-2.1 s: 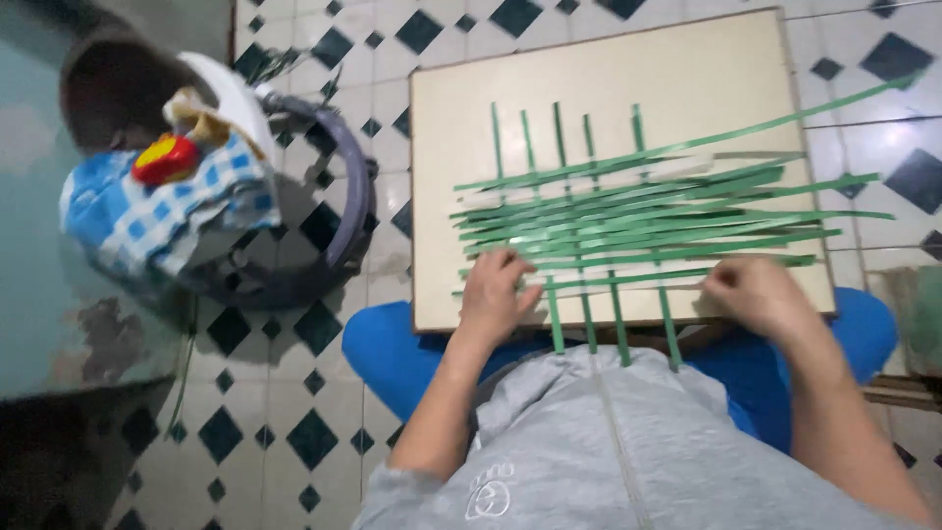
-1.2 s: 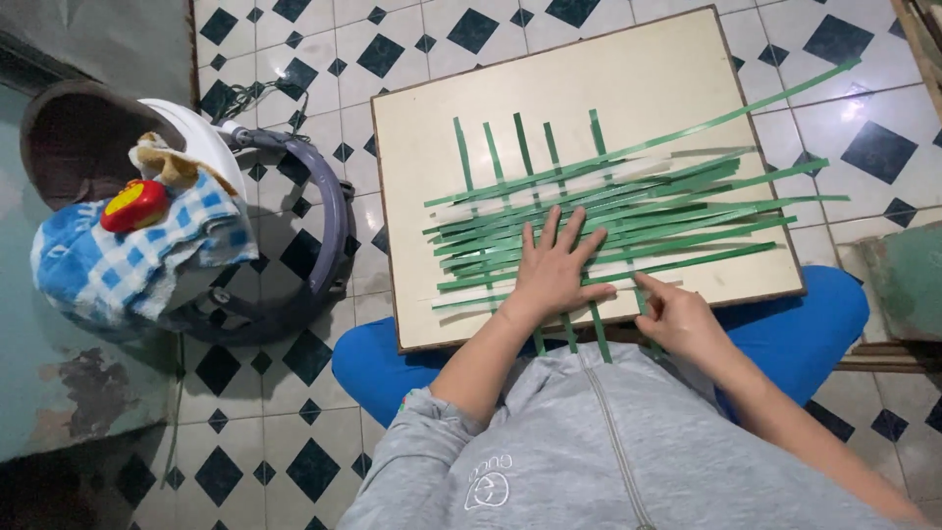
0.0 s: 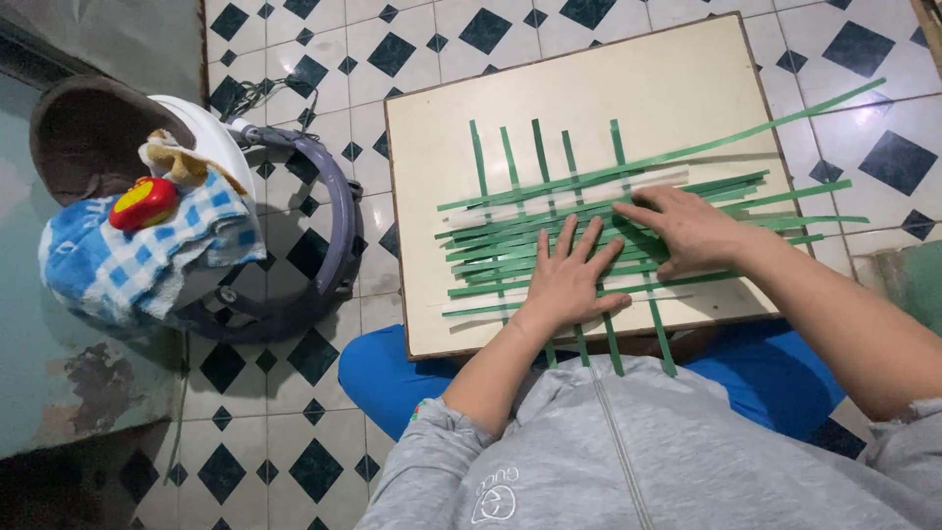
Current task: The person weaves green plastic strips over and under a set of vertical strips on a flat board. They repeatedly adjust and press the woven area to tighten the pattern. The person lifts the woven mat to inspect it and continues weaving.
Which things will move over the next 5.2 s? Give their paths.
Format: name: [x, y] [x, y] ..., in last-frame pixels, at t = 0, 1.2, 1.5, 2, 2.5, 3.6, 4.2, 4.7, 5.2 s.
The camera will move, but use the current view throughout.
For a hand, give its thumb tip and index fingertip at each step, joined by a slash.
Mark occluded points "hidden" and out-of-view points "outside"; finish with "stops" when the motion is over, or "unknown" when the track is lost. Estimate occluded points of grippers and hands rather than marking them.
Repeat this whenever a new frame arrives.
left hand: [630, 299]/[621, 241] [632, 299]/[621, 241] [620, 285]/[610, 232] [592, 258]/[566, 207] [579, 247]/[559, 204] [528, 287]/[484, 224] [521, 247]/[484, 216] [526, 232]/[483, 197] [464, 221]/[436, 192]
right hand: [662, 278]/[617, 207] [645, 290]/[598, 210] [642, 275]/[604, 205] [616, 252]/[614, 194] [613, 258]/[606, 202] [611, 323]/[578, 246] [609, 321]/[578, 245] [609, 320]/[578, 243] [666, 267]/[660, 220]

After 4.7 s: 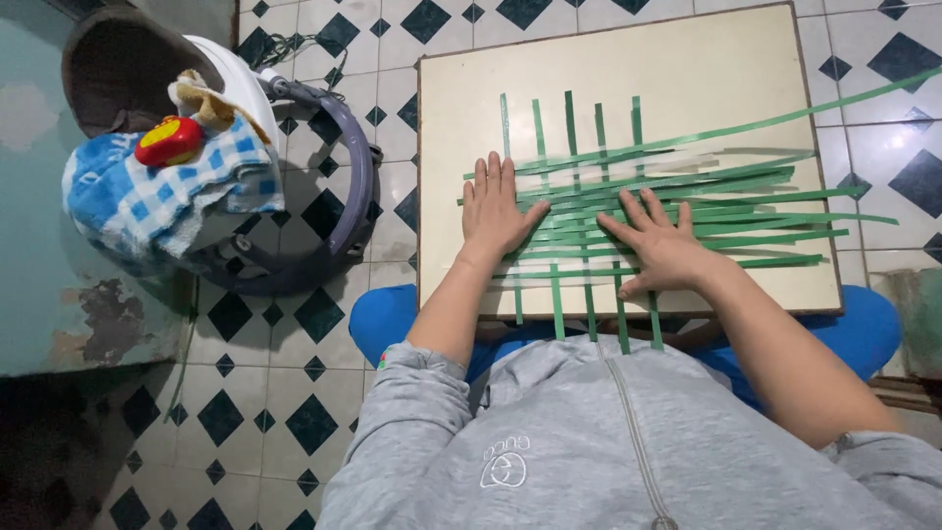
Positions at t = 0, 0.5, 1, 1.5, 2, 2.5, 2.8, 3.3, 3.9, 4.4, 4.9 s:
woven mat of green and white plastic strips: [605, 209] [603, 210] [598, 205] [600, 199] [606, 192] [610, 184] [613, 164] [640, 84] [641, 110] [620, 132] [596, 150]
left hand: [549, 201]/[509, 163] [489, 182]/[463, 151] [487, 296]/[482, 284] [519, 287]/[510, 271] [510, 269]/[512, 254] [506, 254]/[518, 240] [472, 250]/[500, 238] [486, 212]/[482, 188] [550, 225]/[550, 212] [540, 228]/[535, 222] [514, 223]/[505, 212]
right hand: [622, 298]/[600, 218] [687, 249]/[687, 200] [597, 278]/[584, 248] [597, 278]/[577, 257] [671, 230]/[667, 200] [609, 240]/[582, 211] [629, 211]/[594, 188] [777, 106]/[769, 90] [754, 39]/[737, 6] [710, 109]/[660, 71] [719, 166]/[640, 124]

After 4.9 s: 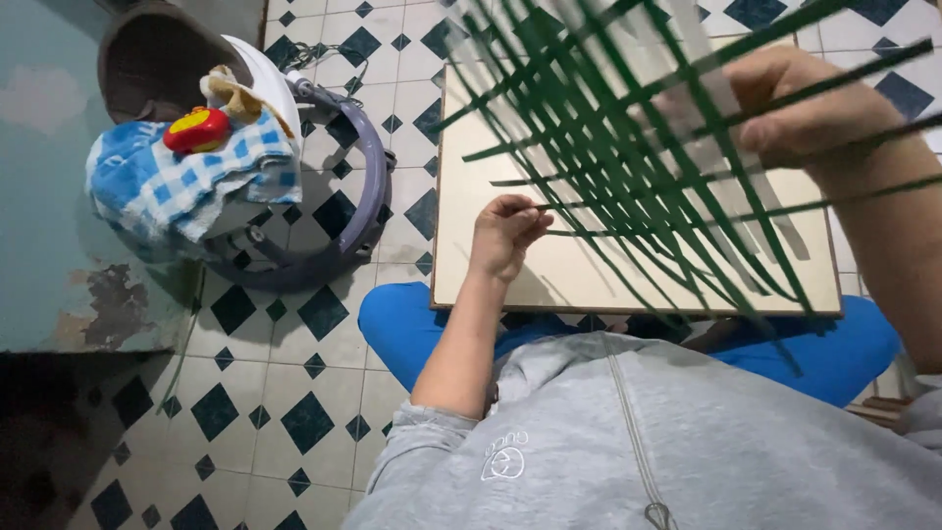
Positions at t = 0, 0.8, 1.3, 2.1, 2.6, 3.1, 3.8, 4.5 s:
woven mat of green and white plastic strips: [618, 140] [683, 121] [601, 157] [601, 148] [600, 153] [644, 16] [599, 208] [600, 213]
left hand: [534, 211]/[526, 200] [553, 106]/[551, 88] [517, 165]/[513, 149] [620, 213]/[614, 173] [618, 207]/[612, 165] [462, 113]/[471, 83] [433, 223]/[441, 221] [519, 279]/[530, 264]
right hand: [738, 143]/[665, 108] [895, 91]/[823, 80] [701, 189]/[696, 176] [678, 209]/[685, 183] [658, 196]/[671, 182] [712, 85]/[717, 91] [701, 274]/[691, 255] [628, 285]/[622, 264]

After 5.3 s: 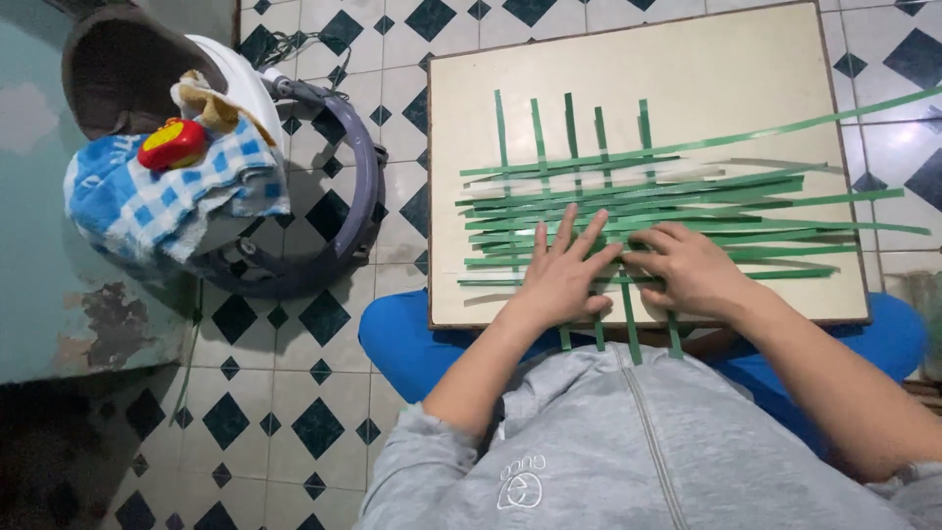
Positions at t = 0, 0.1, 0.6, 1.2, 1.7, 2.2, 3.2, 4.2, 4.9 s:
left hand: [606, 305]/[615, 251] [615, 299]/[619, 247] [624, 300]/[628, 255] [572, 289]/[566, 256] [562, 316]/[549, 272] [637, 308]/[638, 251] [641, 291]/[641, 241] [637, 293]/[639, 240] [508, 266]/[506, 202]
right hand: [644, 292]/[624, 260] [643, 288]/[625, 258] [625, 186]/[618, 167] [677, 221]/[677, 215] [695, 313]/[693, 292] [667, 295]/[670, 274] [669, 278]/[670, 257] [651, 258]/[646, 230] [674, 275]/[662, 229]

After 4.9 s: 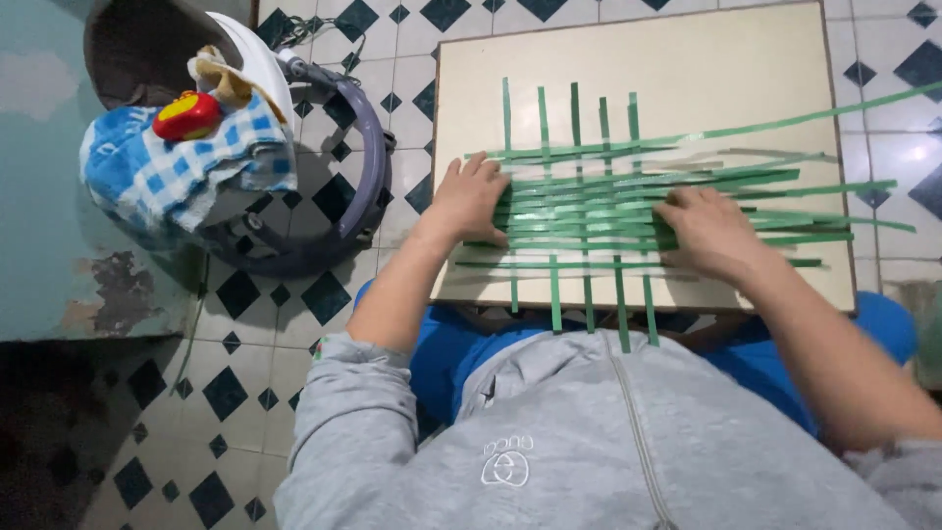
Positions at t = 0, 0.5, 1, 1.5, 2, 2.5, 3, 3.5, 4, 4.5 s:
left hand: [503, 242]/[505, 179] [501, 254]/[500, 182] [495, 236]/[493, 198] [498, 251]/[497, 191] [510, 249]/[512, 194] [507, 249]/[512, 197] [502, 225]/[514, 150] [512, 230]/[522, 147] [522, 292]/[514, 273] [524, 273]/[513, 260]
right hand: [665, 259]/[657, 213] [668, 264]/[654, 198] [623, 265]/[594, 200] [634, 280]/[597, 200] [634, 279]/[597, 198] [635, 281]/[598, 197] [636, 280]/[597, 200] [635, 282]/[599, 199] [664, 289]/[663, 261] [680, 256]/[672, 208]

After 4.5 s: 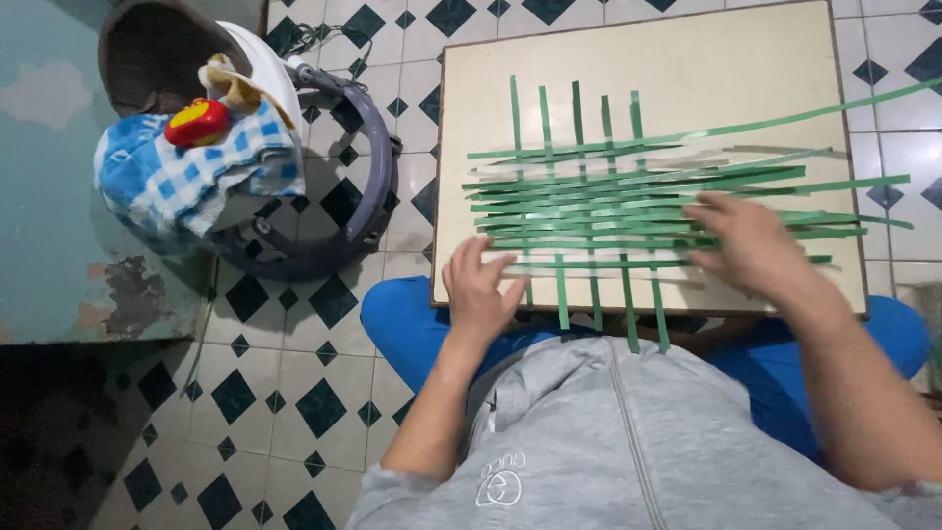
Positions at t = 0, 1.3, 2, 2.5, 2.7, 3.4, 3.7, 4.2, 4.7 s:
woven mat of green and white plastic strips: [606, 206] [608, 203] [616, 220] [617, 223] [612, 210] [616, 190] [614, 191] [615, 190] [614, 201]
left hand: [529, 278]/[518, 265] [582, 236]/[580, 238] [667, 298]/[663, 243] [666, 298]/[665, 243] [667, 279]/[662, 226] [537, 284]/[510, 254] [519, 282]/[516, 259] [528, 284]/[529, 268] [523, 249]/[513, 187]
right hand: [686, 260]/[678, 211] [682, 226]/[681, 228] [613, 167]/[612, 167] [630, 152]/[626, 143] [658, 161]/[655, 149] [647, 295]/[656, 264] [648, 296]/[658, 264] [647, 292]/[659, 262] [649, 280]/[632, 195]

